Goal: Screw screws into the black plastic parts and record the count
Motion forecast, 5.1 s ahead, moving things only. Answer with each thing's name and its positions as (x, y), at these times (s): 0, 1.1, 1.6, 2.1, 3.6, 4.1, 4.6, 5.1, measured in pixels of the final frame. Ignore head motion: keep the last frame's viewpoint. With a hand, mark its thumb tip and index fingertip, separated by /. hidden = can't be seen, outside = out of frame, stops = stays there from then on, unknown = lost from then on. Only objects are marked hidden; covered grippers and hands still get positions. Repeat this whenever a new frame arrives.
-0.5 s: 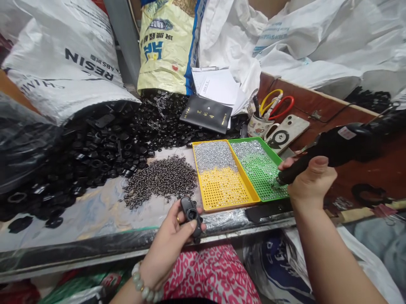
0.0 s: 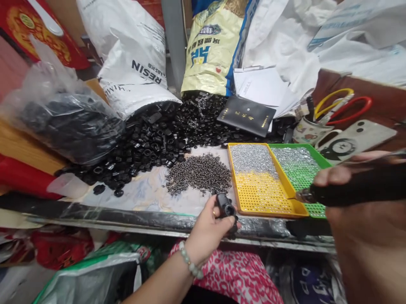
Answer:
black electric screwdriver: (362, 186) outside outside (330, 199) hidden hidden hidden (343, 125)
small black plastic knob: (119, 193) (119, 193) (119, 193) (119, 193) (119, 193) (119, 193) (165, 204) (212, 209)
left hand: (240, 214)/(228, 201) (236, 212)/(228, 199) (237, 212)/(227, 199) (237, 218)/(228, 203) (131, 215)/(138, 206) (112, 198)/(111, 194) (167, 207)/(166, 203) (219, 212)/(212, 207)

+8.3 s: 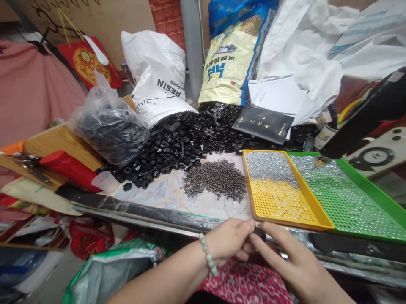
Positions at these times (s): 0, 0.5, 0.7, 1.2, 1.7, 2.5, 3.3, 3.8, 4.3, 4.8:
small black plastic knob: hidden hidden (265, 228) (284, 241) (273, 227) (268, 229) (267, 229) (267, 231) (266, 228) (264, 227)
round black plastic cap: (259, 234) (270, 231) (290, 237) outside hidden hidden hidden hidden hidden hidden
left hand: (259, 215)/(254, 238) (268, 218)/(263, 234) (269, 213)/(269, 226) (282, 223)/(295, 230) (269, 220)/(272, 217) (272, 228)/(266, 222) (273, 234)/(264, 223) (267, 236)/(261, 223) stops
right hand: (266, 252)/(249, 237) (270, 237)/(264, 223) (286, 243)/(279, 225) outside (328, 230)/(320, 209) (276, 239)/(268, 218) (273, 233)/(266, 231) (274, 234)/(262, 227) (270, 237)/(264, 221) (266, 239)/(262, 220)

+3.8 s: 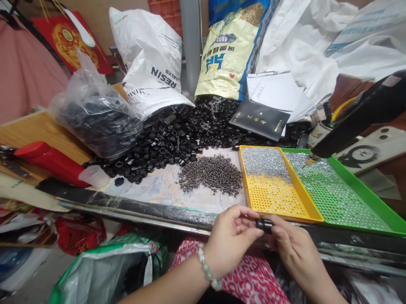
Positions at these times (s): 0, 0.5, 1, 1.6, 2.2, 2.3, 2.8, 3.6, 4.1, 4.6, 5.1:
small black plastic knob: (263, 225) (261, 222) (260, 221) (261, 225) (253, 217) (251, 215) (259, 200) (218, 212) (216, 213) (214, 213) (218, 213)
left hand: (262, 230)/(257, 217) (261, 229)/(256, 216) (260, 229)/(255, 217) (261, 231)/(256, 218) (253, 222)/(249, 212) (252, 222)/(248, 211) (206, 196)/(204, 179) (198, 140)/(196, 144) (200, 145)/(198, 147) (219, 137)/(220, 144) (187, 136)/(185, 139)
right hand: (270, 227)/(257, 221) (264, 231)/(259, 215) (261, 233)/(258, 214) (261, 229)/(254, 220) (254, 224)/(247, 217) (254, 224)/(248, 211) (262, 207)/(255, 195) (216, 220)/(215, 207) (216, 218)/(213, 206) (215, 217)/(213, 206) (218, 219)/(215, 207)

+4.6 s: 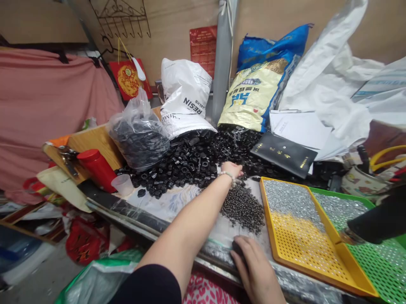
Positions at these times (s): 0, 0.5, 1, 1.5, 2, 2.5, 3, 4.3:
small black plastic knob: (237, 247) (240, 250) (207, 226) (198, 221) (188, 216) stops
black plastic ball-end bracket: hidden hidden (174, 209) (186, 215) (213, 242) (213, 240) (229, 236) (231, 239)
left hand: (242, 164)/(242, 171) (212, 159)/(210, 162) (170, 204)/(164, 200) (180, 219)/(185, 209) (220, 243)/(218, 231) (217, 232)/(217, 229) (236, 244)/(232, 232) (236, 246)/(235, 236)
right hand: (236, 252)/(233, 239) (239, 256)/(237, 241) (208, 229)/(204, 224) (200, 218)/(198, 208) (233, 260)/(228, 245) (234, 227)/(234, 231) (239, 238)/(237, 238) (243, 239)/(244, 235)

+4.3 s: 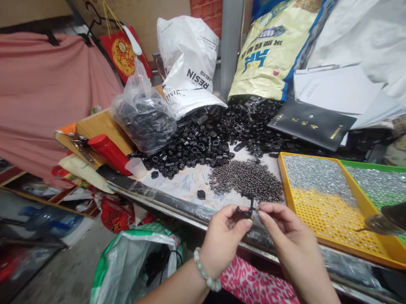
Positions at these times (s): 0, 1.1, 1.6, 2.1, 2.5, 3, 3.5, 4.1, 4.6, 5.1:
black plastic ball-end bracket: (247, 214) (246, 223) (202, 200) (205, 198) (206, 197) (212, 199) (218, 200) (224, 200) (226, 206) (230, 205)
left hand: (253, 220)/(251, 211) (251, 224)/(252, 225) (204, 199)/(205, 195) (209, 197)/(211, 194) (210, 196)/(212, 193) (215, 198)/(218, 194) (223, 200)/(224, 196) (229, 202)/(226, 196) (228, 202)/(226, 199) (232, 204)/(231, 202)
right hand: (261, 214)/(262, 210) (256, 214)/(254, 213) (228, 195)/(223, 196) (225, 195)/(224, 196) (226, 198)/(225, 199) (233, 202)/(233, 204) (236, 208)/(236, 212) (235, 206)/(234, 211) (239, 214)/(235, 214) (246, 220)/(242, 217)

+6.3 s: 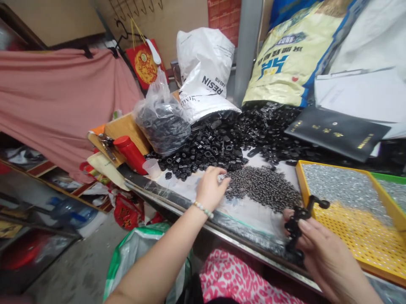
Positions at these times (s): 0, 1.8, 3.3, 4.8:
black plastic ball-end bracket: (299, 225) hidden (296, 231) (290, 226)
oblong black plastic piece: hidden (202, 187) (271, 211) (277, 223)
left hand: (227, 178)/(226, 172) (198, 186)/(200, 186) (278, 220)/(272, 201) (287, 234)/(282, 212)

